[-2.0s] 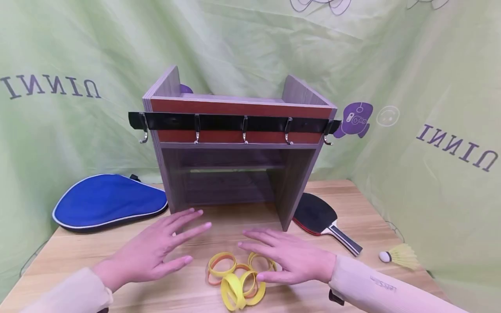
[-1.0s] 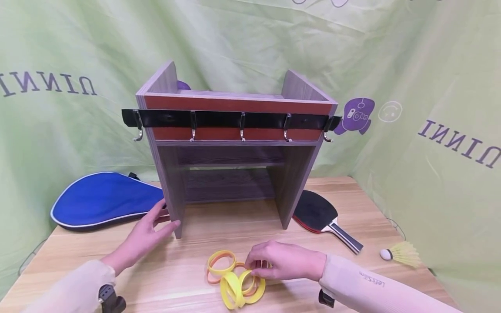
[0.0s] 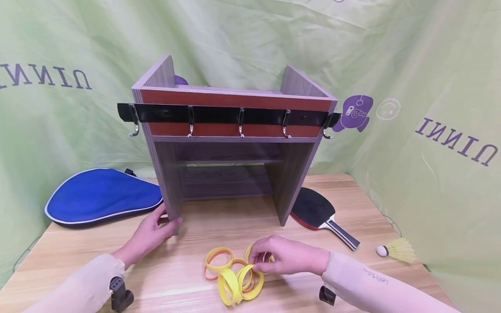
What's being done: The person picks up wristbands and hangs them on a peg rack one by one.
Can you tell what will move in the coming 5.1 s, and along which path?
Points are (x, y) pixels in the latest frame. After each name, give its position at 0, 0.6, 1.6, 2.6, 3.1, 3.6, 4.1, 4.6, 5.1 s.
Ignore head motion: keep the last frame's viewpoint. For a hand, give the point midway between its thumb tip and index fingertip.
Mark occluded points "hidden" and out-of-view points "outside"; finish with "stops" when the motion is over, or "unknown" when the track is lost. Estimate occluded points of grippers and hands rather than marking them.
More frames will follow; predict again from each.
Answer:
yellow silicone wristband: (247, 277) (250, 260) (176, 193) (136, 149) stops
right hand: (253, 270) (260, 251) (194, 190) (159, 155) (161, 160) (177, 170) (214, 212) (243, 257) (251, 270)

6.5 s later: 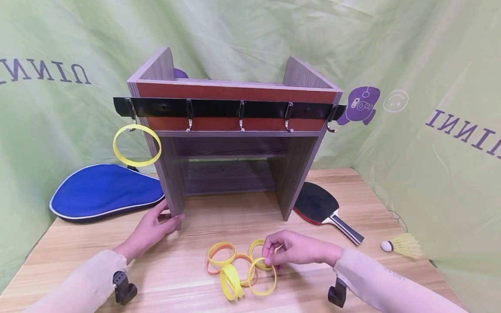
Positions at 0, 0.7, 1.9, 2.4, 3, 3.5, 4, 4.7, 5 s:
yellow silicone wristband: (262, 276) (229, 231) (191, 143) stops
yellow silicone wristband: (233, 282) (233, 282) (233, 282) (233, 282) (233, 282) (233, 282) (235, 279) (240, 269) (241, 268)
right hand: (267, 265) (242, 225) (212, 151) (207, 160) (208, 189) (217, 250) (233, 274) (244, 262) (246, 261)

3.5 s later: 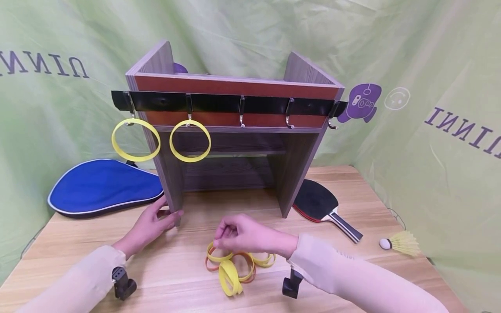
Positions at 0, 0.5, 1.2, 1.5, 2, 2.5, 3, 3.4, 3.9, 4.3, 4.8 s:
yellow silicone wristband: (232, 277) (234, 276) (239, 266) (240, 265) (236, 246) (232, 208) (235, 163) (240, 139) stops
right hand: (216, 247) (232, 270) (243, 259) (245, 257) (242, 237) (243, 201) (254, 162) (255, 148) (253, 152) (251, 154) (242, 193)

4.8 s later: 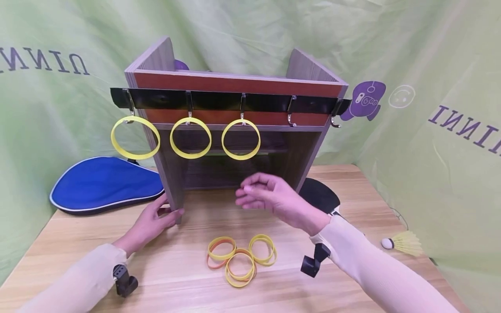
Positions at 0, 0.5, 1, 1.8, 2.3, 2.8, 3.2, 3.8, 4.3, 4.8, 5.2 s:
yellow silicone wristband: (240, 265) (240, 265) (241, 269) (245, 266) (253, 234) (273, 183) (295, 151) (289, 138) stops
right hand: (243, 192) (246, 253) (244, 261) (252, 258) (263, 226) (290, 183) (313, 154) (307, 146) (299, 149) (285, 163) (254, 208)

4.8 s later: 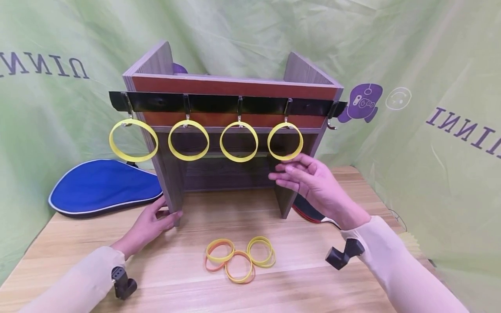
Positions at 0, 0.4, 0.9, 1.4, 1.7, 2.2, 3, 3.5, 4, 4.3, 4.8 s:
yellow silicone wristband: (221, 250) (221, 250) (221, 250) (220, 251) (219, 252) (220, 250) (225, 244) (248, 233) (285, 205) (303, 180) (337, 134)
right hand: (283, 165) (252, 210) (230, 235) (227, 244) (227, 246) (228, 245) (233, 237) (257, 228) (298, 204) (319, 180) (351, 138)

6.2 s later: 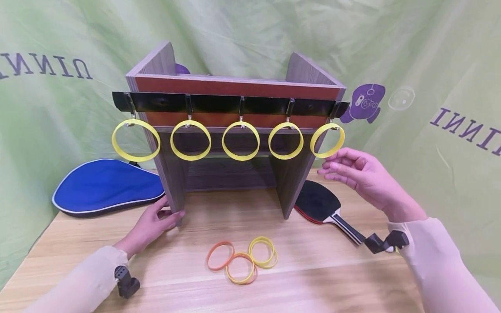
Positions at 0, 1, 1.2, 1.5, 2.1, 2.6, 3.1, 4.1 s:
yellow silicone wristband: (261, 250) (261, 250) (261, 250) (261, 252) (262, 250) (259, 243) (222, 240) (129, 158)
right hand: (331, 166) (269, 237) (267, 241) (265, 244) (267, 244) (267, 235) (234, 232) (155, 166)

